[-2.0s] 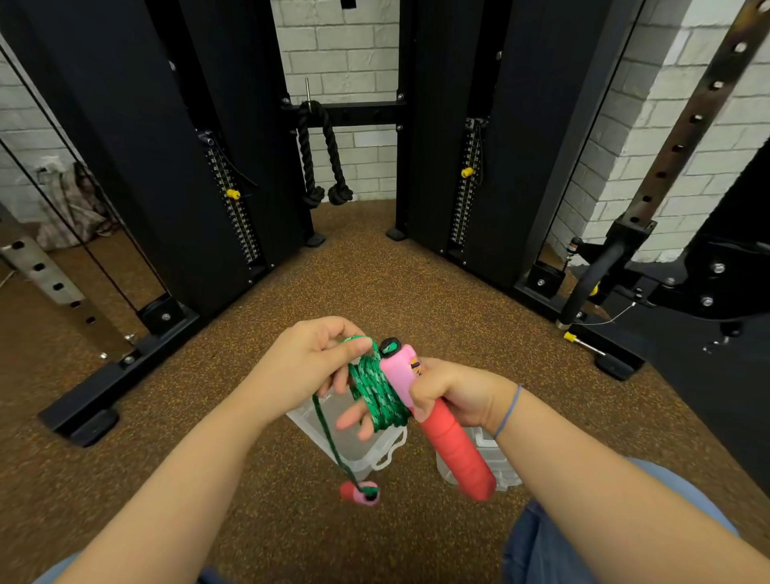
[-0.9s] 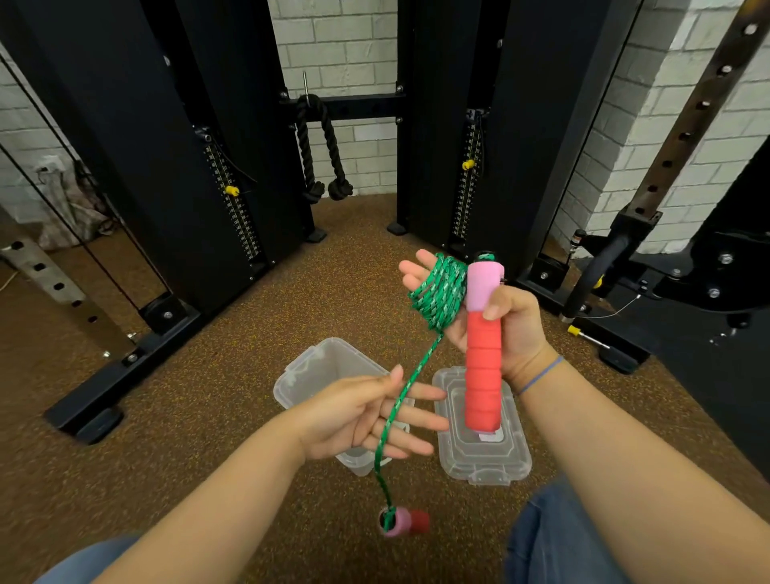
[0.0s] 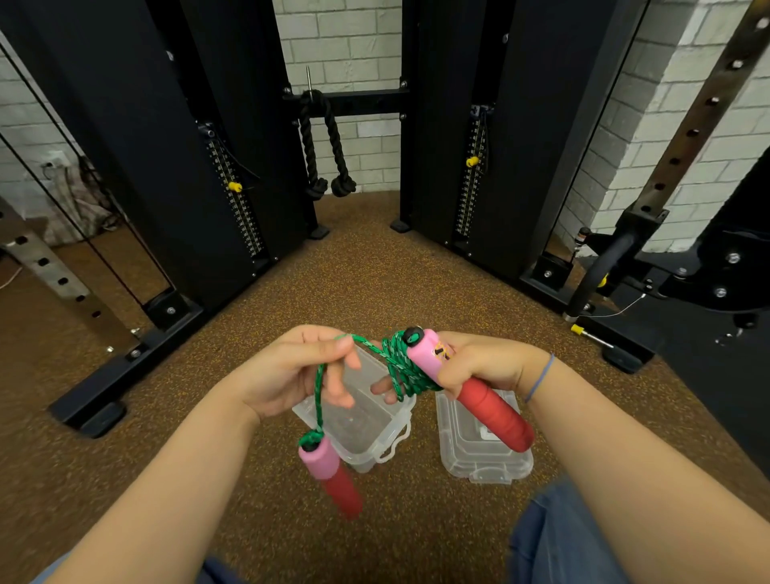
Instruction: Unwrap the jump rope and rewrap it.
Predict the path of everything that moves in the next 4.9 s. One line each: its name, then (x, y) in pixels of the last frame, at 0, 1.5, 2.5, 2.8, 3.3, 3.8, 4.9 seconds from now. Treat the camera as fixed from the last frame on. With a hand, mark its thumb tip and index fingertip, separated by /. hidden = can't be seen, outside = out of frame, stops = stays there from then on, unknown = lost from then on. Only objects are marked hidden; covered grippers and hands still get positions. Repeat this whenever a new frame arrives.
green jump rope with red and pink handles: (415, 367) (439, 310) (395, 382) (387, 393) (378, 393) (362, 391) (354, 390)
left hand: (353, 343)/(360, 361) (391, 404)/(403, 391) (376, 399)/(388, 337) (376, 419)/(394, 380) (375, 401)/(382, 380) (368, 388)/(367, 377) (347, 351)/(346, 370)
right hand: (446, 399)/(385, 381) (447, 322)/(406, 288) (421, 415)/(389, 415) (395, 433)/(379, 430) (357, 393)/(354, 396) (368, 405)/(370, 376) (359, 363)/(363, 341)

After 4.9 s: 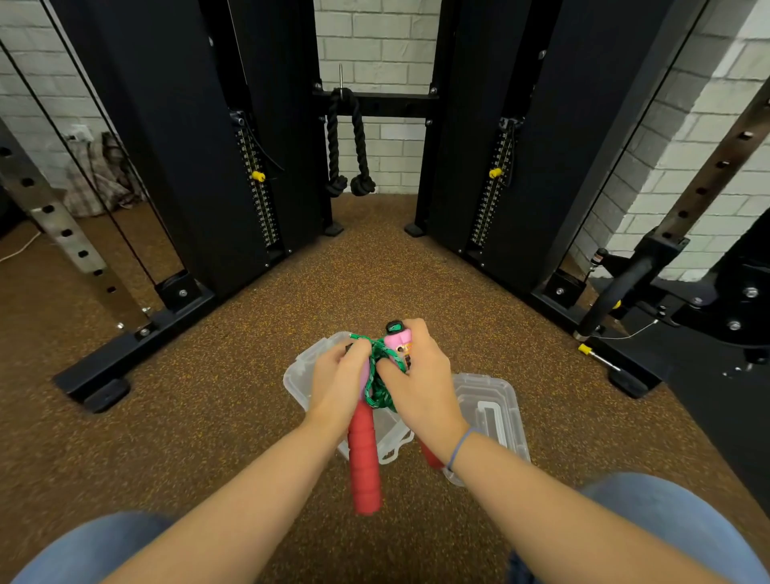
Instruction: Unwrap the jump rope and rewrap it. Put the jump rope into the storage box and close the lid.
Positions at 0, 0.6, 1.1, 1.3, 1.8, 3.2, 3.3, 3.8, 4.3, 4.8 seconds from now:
green jump rope with red and pink handles: (377, 388) (384, 389) (364, 393) (362, 391) (353, 393) (351, 379) (352, 378) (346, 402) (349, 407) (356, 416)
left hand: (372, 348)/(369, 367) (406, 336)/(391, 361) (358, 314)/(355, 355) (345, 312)/(356, 353) (366, 325)/(361, 347) (353, 356)/(349, 359) (354, 359)/(350, 359) (338, 407)/(355, 385) (333, 407)/(358, 391) (342, 408)/(363, 394)
right hand: (382, 361)/(389, 340) (387, 358)/(397, 335) (355, 350)/(363, 333) (358, 356)/(368, 328) (356, 353)/(354, 325) (355, 412)/(355, 401) (357, 409)/(355, 400) (359, 419)/(361, 416) (349, 426)/(360, 408) (414, 384)/(412, 369)

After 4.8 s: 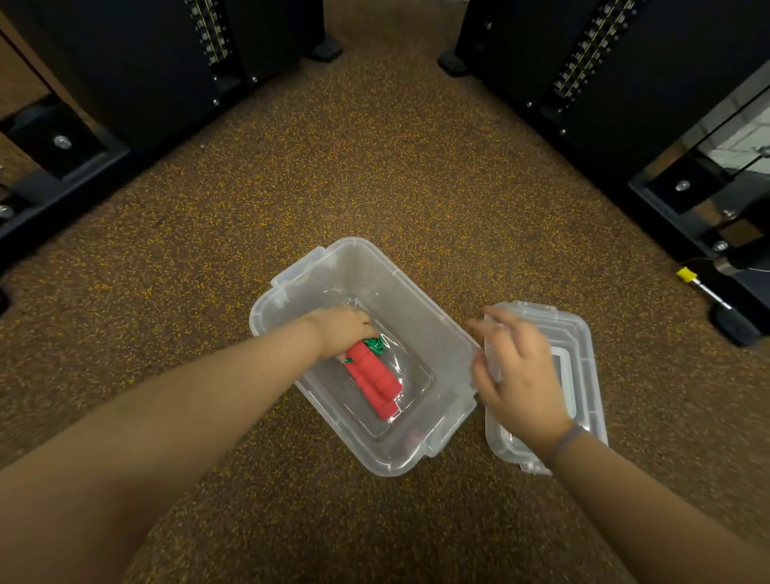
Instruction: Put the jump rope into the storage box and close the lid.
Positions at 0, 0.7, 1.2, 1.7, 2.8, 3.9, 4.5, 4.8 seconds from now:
clear plastic lid with white handle: (556, 383) (556, 383) (545, 388) (535, 391) (587, 378) (377, 338) (372, 346) (373, 348)
left hand: (347, 352)/(378, 329) (345, 383)/(389, 320) (365, 366)/(380, 311) (484, 347)/(479, 338) (561, 429)/(517, 397) (342, 407)/(336, 410) (351, 407)/(333, 416) (354, 413)/(331, 417)
right hand: (481, 347)/(477, 320) (584, 425)/(604, 420) (592, 424)/(611, 430) (562, 427)/(574, 438) (632, 406)/(648, 408) (452, 325)/(459, 308) (437, 324)/(440, 311) (445, 327)/(436, 316)

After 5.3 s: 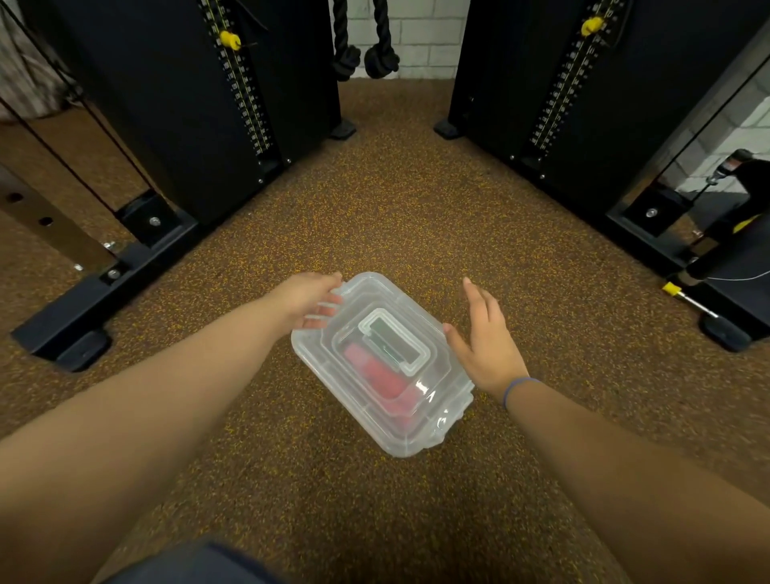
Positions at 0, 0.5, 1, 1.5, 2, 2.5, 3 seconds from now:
green jump rope with red and pink handles: (380, 366) (380, 366) (381, 369) (414, 329) (450, 284) (442, 293) (437, 292)
clear plastic storage box: (384, 368) (384, 368) (385, 372) (418, 335) (450, 283) (440, 292) (439, 287)
clear plastic lid with white handle: (385, 360) (385, 360) (387, 362) (422, 317) (454, 262) (442, 271) (441, 270)
left hand: (341, 275)/(340, 284) (326, 283)/(319, 316) (336, 286)/(332, 324) (361, 271)/(334, 284) (394, 254)/(358, 258) (388, 265)/(365, 272) (383, 266)/(364, 268)
right hand: (447, 325)/(467, 281) (451, 364)/(490, 356) (459, 380)/(440, 388) (487, 333)/(505, 334) (518, 253)/(534, 257) (501, 256)/(517, 260) (504, 258)/(516, 260)

